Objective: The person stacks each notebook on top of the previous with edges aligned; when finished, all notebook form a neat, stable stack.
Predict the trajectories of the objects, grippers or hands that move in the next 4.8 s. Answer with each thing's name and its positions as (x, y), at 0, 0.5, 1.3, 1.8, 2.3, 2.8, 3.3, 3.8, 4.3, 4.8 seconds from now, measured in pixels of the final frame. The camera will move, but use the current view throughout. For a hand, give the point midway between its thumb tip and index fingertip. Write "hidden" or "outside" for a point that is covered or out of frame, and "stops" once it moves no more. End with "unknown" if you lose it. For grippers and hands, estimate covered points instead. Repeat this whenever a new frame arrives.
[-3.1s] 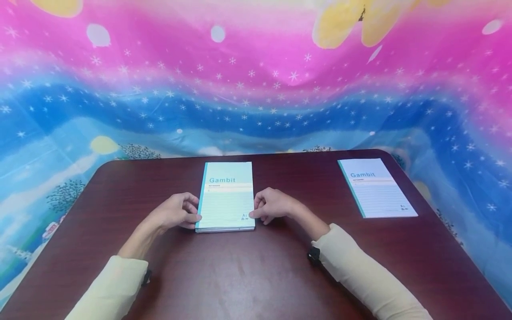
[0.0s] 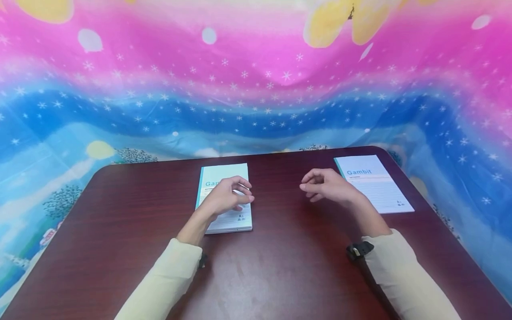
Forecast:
left hand: (254, 195) (270, 190) (294, 184) (303, 185) (315, 187) (325, 190) (335, 195) (344, 199) (352, 202) (359, 200)
right hand: (305, 186) (328, 182) (364, 182) (377, 185) (387, 185) (395, 185) (399, 187) (403, 189) (405, 190) (406, 192)

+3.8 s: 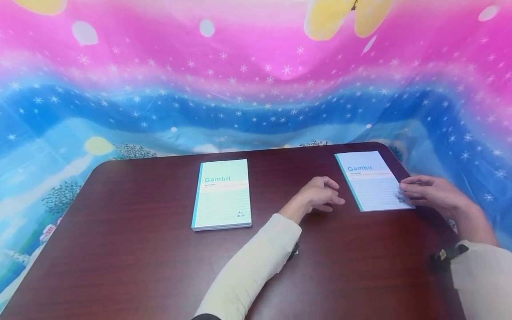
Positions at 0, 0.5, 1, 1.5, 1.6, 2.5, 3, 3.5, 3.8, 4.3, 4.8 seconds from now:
Gambit notebook with teal spine: (374, 180) (374, 180) (374, 180) (371, 180) (371, 181) (365, 181) (371, 175) (372, 175) (372, 176) (369, 175) (363, 173)
left hand: (345, 197) (352, 199) (359, 197) (360, 192) (360, 191) (356, 193) (360, 190) (358, 190) (357, 191) (351, 190) (343, 188)
right hand: (404, 186) (407, 187) (407, 189) (401, 189) (401, 190) (395, 196) (396, 195) (397, 196) (399, 196) (400, 193) (395, 190)

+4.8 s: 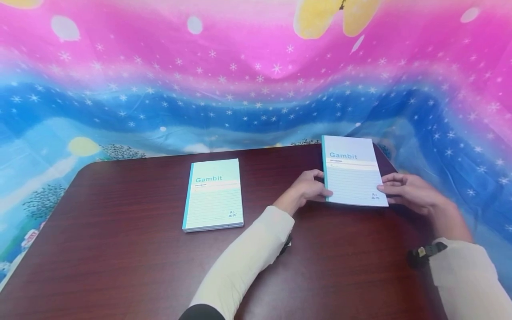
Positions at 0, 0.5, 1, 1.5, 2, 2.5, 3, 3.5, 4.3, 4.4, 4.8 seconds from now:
Gambit notebook with teal spine: (353, 171) (348, 170) (344, 167) (335, 162) (321, 159) (305, 156) (292, 156) (273, 159) (250, 164) (248, 164) (239, 166)
left hand: (334, 186) (326, 182) (321, 182) (310, 181) (295, 179) (281, 176) (267, 176) (249, 178) (225, 184) (223, 185) (213, 186)
right hand: (383, 187) (379, 185) (376, 183) (368, 177) (353, 174) (338, 170) (322, 172) (304, 173) (279, 178) (277, 178) (267, 179)

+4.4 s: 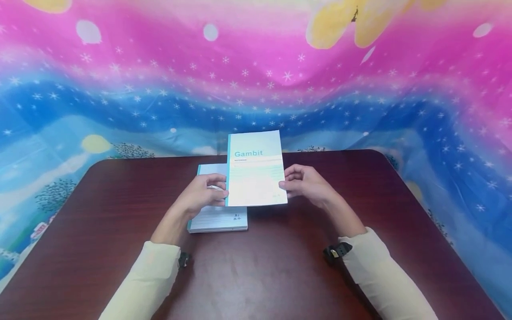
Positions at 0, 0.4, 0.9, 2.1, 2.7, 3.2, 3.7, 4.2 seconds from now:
Gambit notebook with teal spine: (255, 168) (247, 170) (232, 176) (220, 184) (219, 189) (218, 192) (218, 193) hidden
left hand: (229, 187) (220, 188) (206, 193) (194, 202) (193, 205) (192, 208) (192, 209) unknown
right hand: (283, 182) (273, 183) (260, 188) (246, 197) (245, 201) (245, 204) (245, 206) unknown

